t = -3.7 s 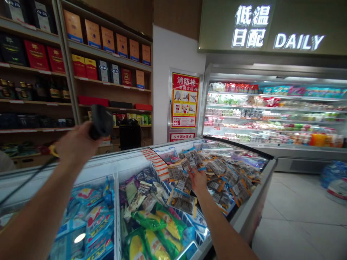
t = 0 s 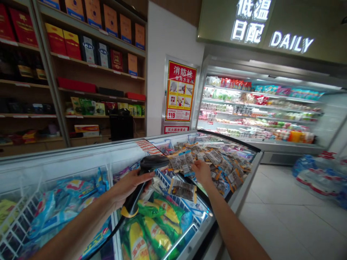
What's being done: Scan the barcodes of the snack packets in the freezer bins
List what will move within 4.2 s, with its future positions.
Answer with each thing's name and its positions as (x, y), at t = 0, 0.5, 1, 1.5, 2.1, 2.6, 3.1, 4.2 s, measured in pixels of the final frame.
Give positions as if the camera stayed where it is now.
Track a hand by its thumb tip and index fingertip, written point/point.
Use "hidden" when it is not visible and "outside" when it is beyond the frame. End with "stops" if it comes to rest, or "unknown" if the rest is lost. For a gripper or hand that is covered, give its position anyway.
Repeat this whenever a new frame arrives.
black and yellow barcode scanner: (142, 181) (145, 178) (145, 177) (114, 168) (123, 168) (142, 181) (144, 179) (160, 176)
blue-edged snack packet: (184, 162) (183, 159) (184, 158) (152, 166) hidden hidden hidden hidden
left hand: (156, 172)/(152, 179) (158, 170)/(155, 178) (157, 169)/(154, 178) (128, 160)/(123, 169) (136, 161)/(135, 167) (159, 176)/(151, 185) (160, 176)/(154, 181) (174, 178)/(168, 179)
right hand: (191, 164)/(192, 166) (188, 162)/(190, 163) (188, 162)/(190, 164) (160, 162)/(160, 164) (167, 159)/(165, 158) (182, 163)/(183, 160) (189, 159)/(186, 156) (193, 154)/(190, 152)

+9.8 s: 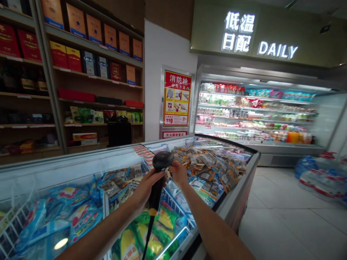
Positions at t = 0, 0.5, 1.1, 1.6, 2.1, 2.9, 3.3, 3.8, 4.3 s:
black and yellow barcode scanner: (158, 179) (179, 176) (182, 185) (183, 185) (196, 179) (199, 182) (198, 182) (196, 187) (199, 185)
orange-edged snack packet: (171, 166) (165, 164) (150, 161) (150, 161) (133, 167) hidden hidden hidden hidden
left hand: (164, 171)/(166, 175) (176, 181)/(178, 173) (149, 168)/(142, 160) (149, 168)/(142, 160) (134, 171)/(126, 166) (134, 168)/(134, 167) (153, 157)/(148, 158) unknown
right hand: (172, 165)/(171, 162) (179, 164)/(177, 165) (179, 175)/(174, 175) (182, 176)/(176, 178) (196, 169)/(191, 169) (199, 172)/(194, 170) (198, 172)/(192, 171) (195, 173)/(188, 177) (198, 173)/(192, 177)

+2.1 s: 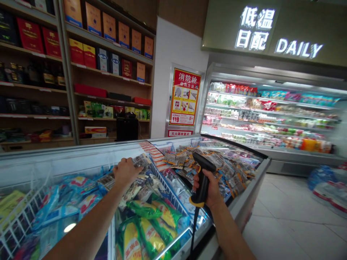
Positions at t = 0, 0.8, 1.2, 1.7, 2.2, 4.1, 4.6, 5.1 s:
black and yellow barcode scanner: (202, 179) (205, 183) (204, 183) (202, 188) (205, 186) (201, 182) stops
orange-edged snack packet: hidden (173, 158) (173, 158) hidden hidden (144, 162) stops
left hand: (140, 166)/(132, 161) (140, 163)/(139, 162) (159, 154)/(154, 155) unknown
right hand: (203, 170)/(197, 169) (206, 172)/(200, 171) (206, 173)/(199, 171) (202, 173)/(194, 177) (204, 173)/(198, 177) (202, 170)/(196, 173) stops

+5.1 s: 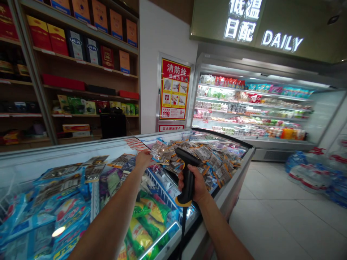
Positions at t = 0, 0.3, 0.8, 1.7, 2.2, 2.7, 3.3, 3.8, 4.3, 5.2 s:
black and yellow barcode scanner: (188, 176) (190, 176) (190, 177) (188, 177) (190, 177) (192, 176) (191, 176) (189, 179) (190, 179) (195, 177)
blue-edged snack packet: (158, 150) (139, 153) (125, 159) (125, 159) (125, 159) hidden hidden hidden hidden hidden
clear brown snack packet: hidden hidden (165, 158) (162, 153) (156, 150) (120, 158) (119, 159) (119, 159) (119, 159) hidden
orange-edged snack packet: hidden hidden hidden hidden hidden hidden (168, 152) hidden hidden (111, 159)
left hand: (150, 156)/(151, 156) (131, 157)/(132, 156) (161, 158)/(155, 156) (159, 156)/(158, 152) (153, 156)/(152, 151) (117, 156)/(111, 151) (168, 155)/(164, 155) unknown
right hand: (188, 165)/(182, 168) (191, 164)/(185, 166) (191, 164)/(185, 166) (187, 165)/(182, 169) (190, 165)/(185, 168) (193, 164)/(188, 167) (191, 165)/(186, 167) (189, 166)/(184, 170) (189, 166)/(184, 169) (196, 164)/(191, 167)

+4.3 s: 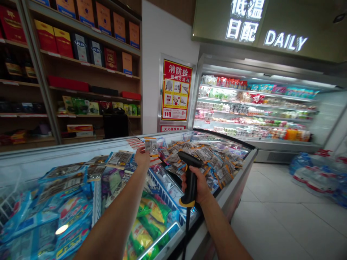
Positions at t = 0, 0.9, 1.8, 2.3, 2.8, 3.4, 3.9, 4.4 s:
black and yellow barcode scanner: (190, 179) (195, 177) (193, 177) (193, 179) (192, 179) (195, 179) (203, 179) (208, 184)
orange-edged snack packet: hidden hidden hidden hidden (165, 150) (166, 152) (130, 154) (141, 160)
right hand: (190, 166)/(185, 170) (196, 165)/(192, 168) (194, 166)/(189, 168) (193, 166)/(189, 170) (192, 166)/(188, 170) (197, 166)/(192, 169) (205, 165)/(200, 169) (210, 171)/(205, 175)

